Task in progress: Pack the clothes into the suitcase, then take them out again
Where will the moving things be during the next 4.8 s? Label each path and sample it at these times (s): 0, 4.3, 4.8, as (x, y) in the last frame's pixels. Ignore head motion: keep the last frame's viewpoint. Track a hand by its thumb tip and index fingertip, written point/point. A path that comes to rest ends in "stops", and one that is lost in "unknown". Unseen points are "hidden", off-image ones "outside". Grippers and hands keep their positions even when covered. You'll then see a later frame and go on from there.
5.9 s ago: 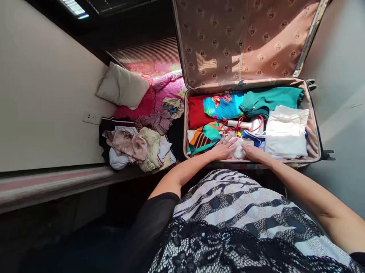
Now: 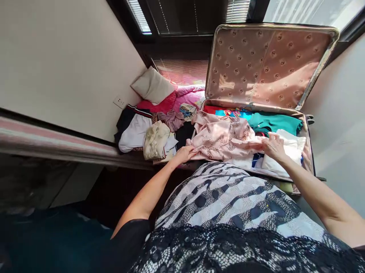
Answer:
pink leaf-print top: (224, 140) hidden (277, 38)

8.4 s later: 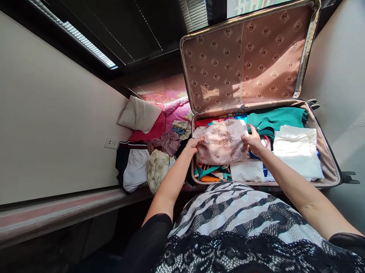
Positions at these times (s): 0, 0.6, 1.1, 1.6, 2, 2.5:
pink leaf-print top: (221, 142) (229, 136) (232, 144) (233, 153) (235, 151) (234, 145)
left hand: (207, 139)/(203, 136) (201, 144)/(203, 138) (202, 128)/(199, 126) (236, 121)/(240, 118) (239, 139)/(238, 129) (218, 142)/(212, 132)

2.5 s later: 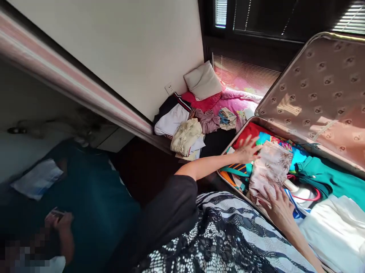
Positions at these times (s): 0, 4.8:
left hand: (259, 156)/(260, 143) (191, 143)/(191, 138)
right hand: (262, 197)/(263, 189) (227, 169)/(227, 164)

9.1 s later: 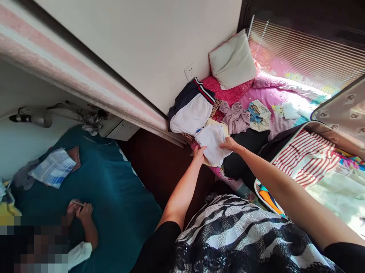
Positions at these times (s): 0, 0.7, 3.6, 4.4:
white folded garment: (213, 143) (343, 192) hidden outside
pale yellow folded garment: (218, 127) (218, 127) (214, 141) (236, 137)
left hand: (207, 145)/(203, 145) (319, 182)/(317, 161) (215, 156)/(216, 149) (223, 160)/(227, 157)
right hand: (218, 147)/(221, 143) outside (210, 142)/(220, 135) (241, 134)/(241, 127)

